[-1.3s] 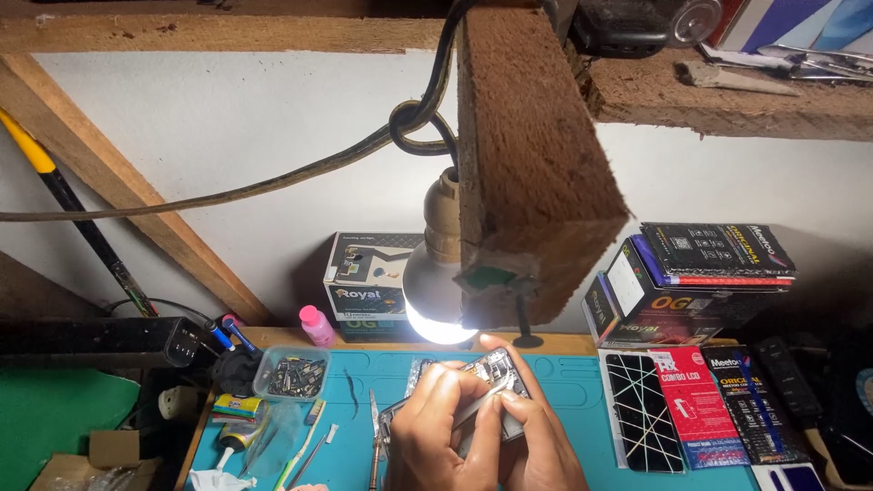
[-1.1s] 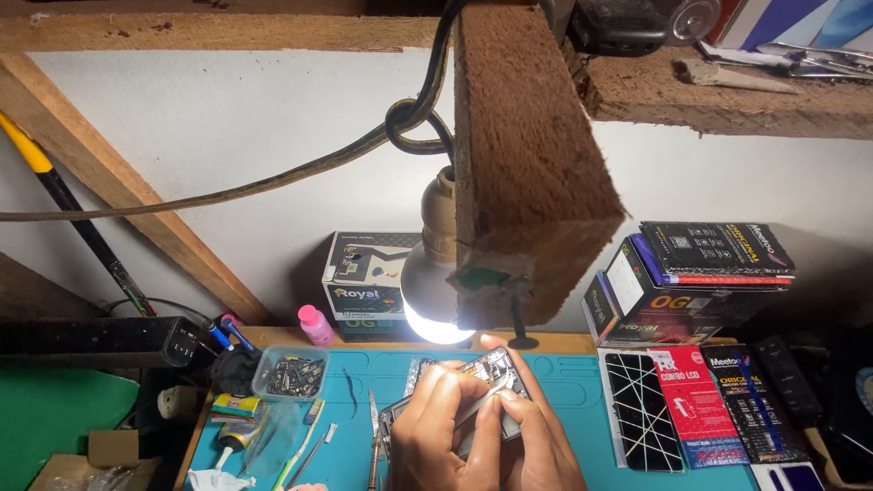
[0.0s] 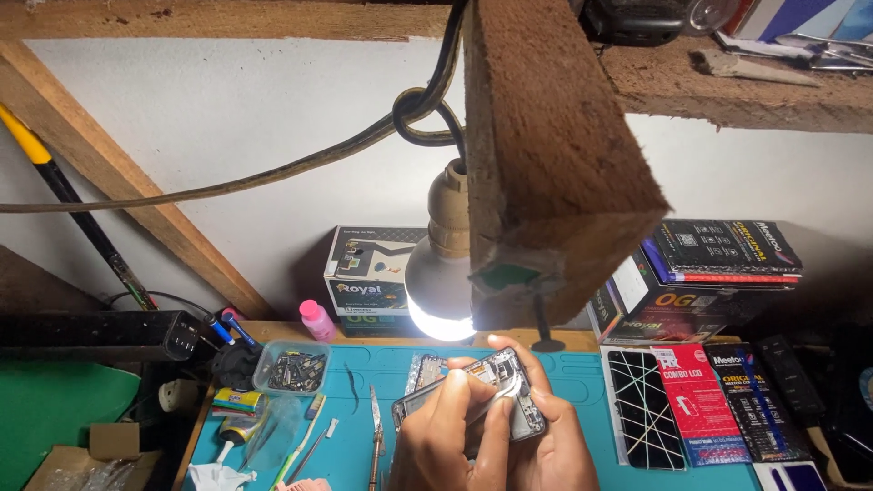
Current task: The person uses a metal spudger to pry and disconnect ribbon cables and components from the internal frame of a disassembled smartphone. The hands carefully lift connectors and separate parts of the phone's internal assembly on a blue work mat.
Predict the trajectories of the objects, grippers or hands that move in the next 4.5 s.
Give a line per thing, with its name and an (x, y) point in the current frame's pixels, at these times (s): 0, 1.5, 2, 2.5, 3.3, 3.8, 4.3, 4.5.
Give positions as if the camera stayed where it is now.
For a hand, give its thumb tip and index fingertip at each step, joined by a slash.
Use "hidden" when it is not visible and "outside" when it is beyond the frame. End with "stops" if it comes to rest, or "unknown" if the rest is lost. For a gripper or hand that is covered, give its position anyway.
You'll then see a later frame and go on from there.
curved metal tweezers: (491, 404) (491, 413) (487, 411) (487, 412) (491, 412) (495, 417) (495, 418) (501, 422)
left hand: (499, 401)/(490, 419) (511, 416)/(497, 419) (509, 411)/(487, 428) (512, 410)/(488, 435) (516, 415)/(493, 403) (519, 416)/(503, 439) (524, 412)/(510, 436) (527, 416)/(513, 439)
right hand: (537, 390)/(495, 341) (536, 396)/(498, 345) (533, 396)/(493, 350) (532, 397)/(491, 352) (536, 395)/(494, 353) (533, 397)/(498, 356) (537, 397)/(509, 358) (511, 409)/(505, 393)

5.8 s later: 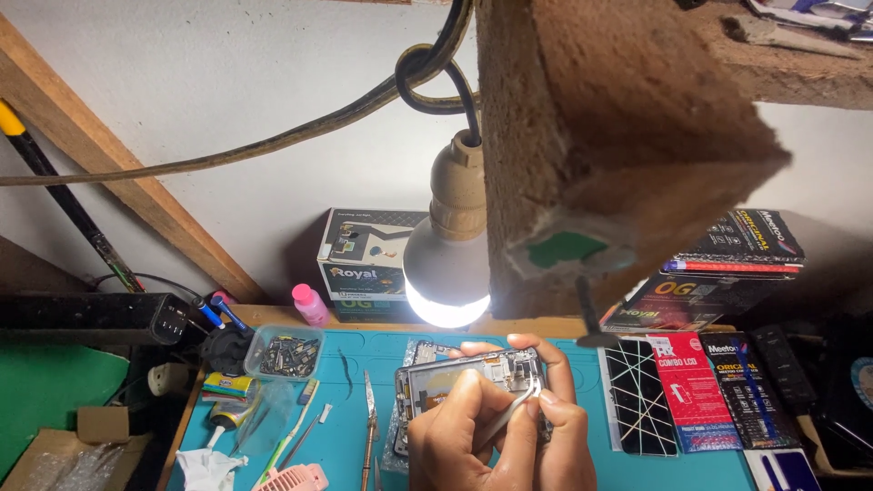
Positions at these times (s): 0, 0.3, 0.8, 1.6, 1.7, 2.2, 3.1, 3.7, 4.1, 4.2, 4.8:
disassembled smartphone frame: (469, 386) (479, 395) (497, 411) (519, 433) (519, 433) (520, 431) (542, 442) (532, 447) (530, 433) (533, 423) (560, 439)
curved metal tweezers: (506, 413) (502, 415) (484, 412) (478, 407) (478, 408) (481, 405) (461, 385) (441, 377) (448, 362) (448, 364) (459, 387)
left hand: (539, 414)/(523, 444) (513, 421)/(511, 434) (512, 397)/(495, 421) (502, 393)/(486, 424) (501, 393)/(486, 425) (501, 390)/(483, 425) (490, 373)/(479, 393) (483, 367)/(481, 375) (481, 371)/(487, 362) (486, 379)/(486, 366) (507, 405)/(502, 398)
right hand: (500, 401)/(501, 431) (517, 400)/(526, 400) (542, 380)/(514, 325) (517, 389)/(483, 347) (518, 389)/(483, 347) (510, 383)/(505, 375) (607, 372)/(554, 341) (573, 372)/(493, 332) (561, 365)/(503, 359) (554, 365)/(504, 361) (576, 370)/(515, 380)

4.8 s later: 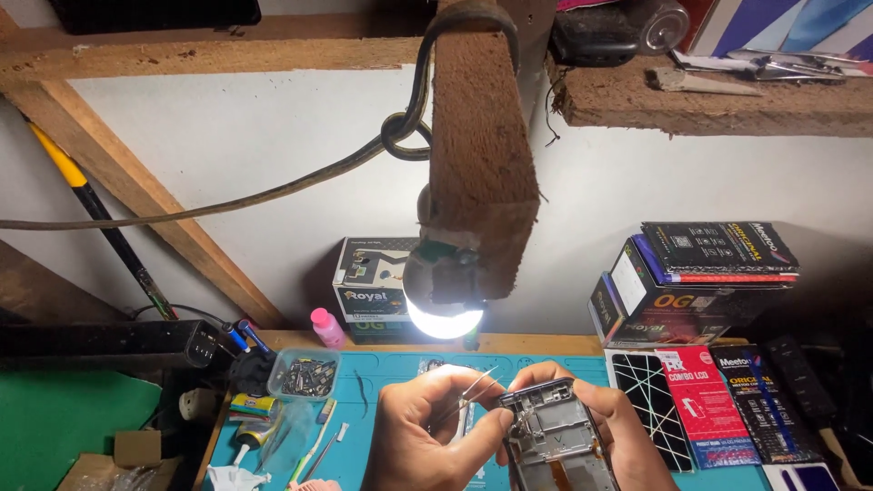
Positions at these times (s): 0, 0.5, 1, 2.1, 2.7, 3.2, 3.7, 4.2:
left hand: (508, 414)/(502, 408) (500, 403)/(506, 395) (499, 403)/(507, 399) (503, 425)/(500, 409) (502, 417)/(497, 402) (500, 394)/(499, 405) (491, 389)/(492, 399) (498, 395)/(492, 401)

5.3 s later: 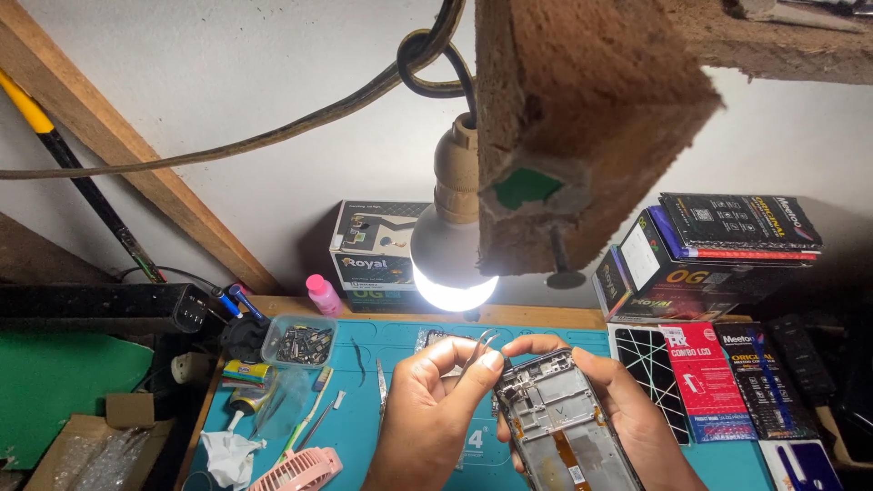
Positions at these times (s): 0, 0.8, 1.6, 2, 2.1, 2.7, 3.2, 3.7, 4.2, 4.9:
curved metal tweezers: (472, 359) (470, 367) (471, 370) (473, 369) (473, 370) (473, 374) (488, 391) (512, 407) (505, 404) (475, 391)
left hand: (496, 355)/(501, 371) (508, 374)/(502, 376) (508, 382)/(505, 371) (500, 380)/(502, 383) (500, 376)/(501, 386) (510, 381)/(503, 382) (526, 394)/(524, 393) (522, 392)/(526, 396) (514, 389)/(520, 386) (507, 385)/(508, 397)
right hand: (573, 349)/(510, 353) (582, 336)/(506, 338) (589, 338)/(505, 341) (590, 339)/(505, 343) (591, 340)/(505, 343) (584, 342)/(505, 336) (565, 356)/(503, 348) (550, 362)/(497, 351) (538, 353)/(487, 341) (526, 351)/(479, 335)

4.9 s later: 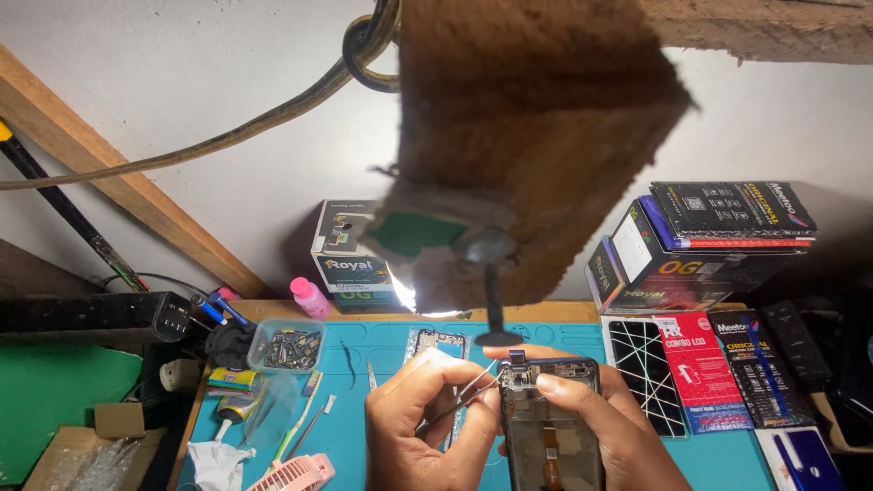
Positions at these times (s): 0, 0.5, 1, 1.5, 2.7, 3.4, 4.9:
curved metal tweezers: (461, 400) (461, 401) (462, 396) (464, 395) (466, 388) (454, 382) (477, 391)
left hand: (494, 392)/(495, 405) (495, 394)/(495, 402) (498, 387)/(496, 397) (505, 398)/(502, 372) (493, 383)/(498, 391) (488, 374)/(490, 389) (510, 383)/(504, 373)
right hand: (513, 356)/(465, 340) (510, 369)/(467, 349) (508, 366)/(469, 347) (510, 365)/(474, 345) (506, 379)/(478, 353) (511, 387)/(483, 362) (525, 369)/(489, 358)

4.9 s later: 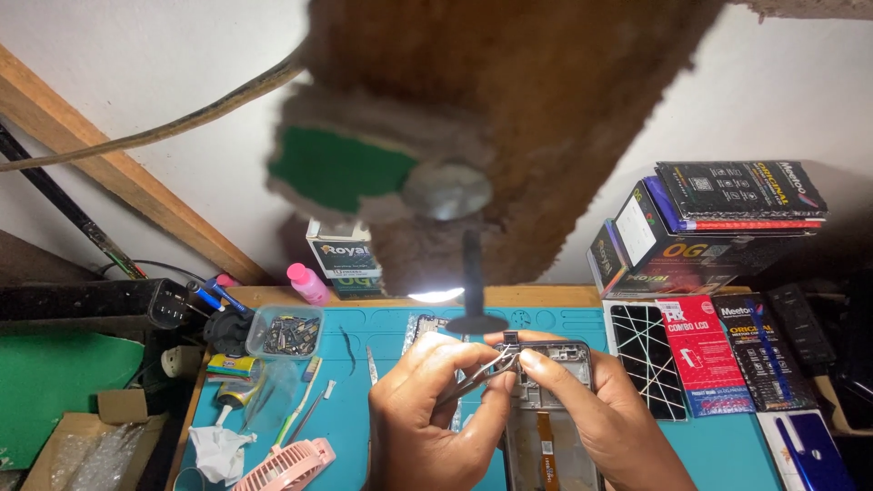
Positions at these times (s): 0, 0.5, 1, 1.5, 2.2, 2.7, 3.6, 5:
curved metal tweezers: (475, 378) (474, 378) (465, 372) (464, 367) (465, 370) (462, 373) (441, 381) (468, 376)
left hand: (509, 369)/(503, 359) (505, 367)/(501, 363) (501, 370)/(498, 367) (494, 375)/(503, 351) (497, 374)/(502, 355) (501, 375)/(494, 368) (488, 362)/(492, 353) (488, 372)/(475, 393)
right hand: (524, 355)/(488, 343) (524, 356)/(488, 343) (531, 367)/(499, 340) (531, 377)/(497, 348) (528, 378)/(487, 346) (511, 368)/(475, 334) (510, 357)/(471, 333) (532, 364)/(489, 342)

